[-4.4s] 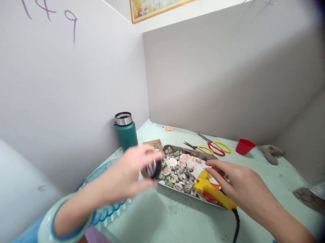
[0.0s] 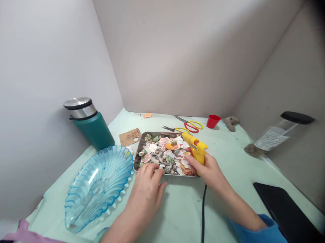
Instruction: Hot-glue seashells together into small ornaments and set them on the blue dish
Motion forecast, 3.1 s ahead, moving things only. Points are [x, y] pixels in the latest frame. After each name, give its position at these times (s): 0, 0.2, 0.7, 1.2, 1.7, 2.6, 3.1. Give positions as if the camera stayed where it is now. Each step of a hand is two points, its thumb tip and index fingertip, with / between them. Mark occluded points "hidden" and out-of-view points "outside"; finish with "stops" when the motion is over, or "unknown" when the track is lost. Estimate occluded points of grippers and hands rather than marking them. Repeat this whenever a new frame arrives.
yellow hot glue gun: [197, 147] [192, 149] [196, 149] [194, 149] [193, 155] [195, 149] [202, 154]
small seashell: hidden hidden hidden hidden hidden [177, 150] [187, 159]
left hand: [162, 181]/[165, 175] [167, 168]/[172, 164] [155, 159]/[165, 155] [168, 156]/[170, 160] [173, 157]/[174, 160] [181, 151]/[177, 152] [183, 155]/[186, 160]
right hand: [185, 154]/[186, 151] [184, 157]/[184, 153] [186, 155]/[187, 153] [186, 155]/[187, 155] [193, 163]/[193, 156] [185, 156]/[185, 153] [189, 156]/[189, 156]

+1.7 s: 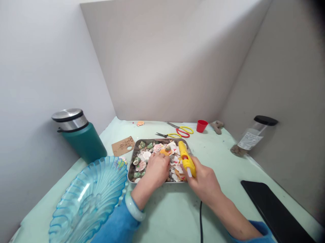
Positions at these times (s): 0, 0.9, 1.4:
yellow hot glue gun: [186, 160] [187, 154] [194, 158]
small seashell: hidden [170, 156] [180, 164]
left hand: [168, 163]/[168, 166] [174, 157]/[170, 158] [176, 161]/[180, 165]
right hand: [186, 168]/[186, 161] [178, 162]/[178, 159] [182, 161]/[182, 161]

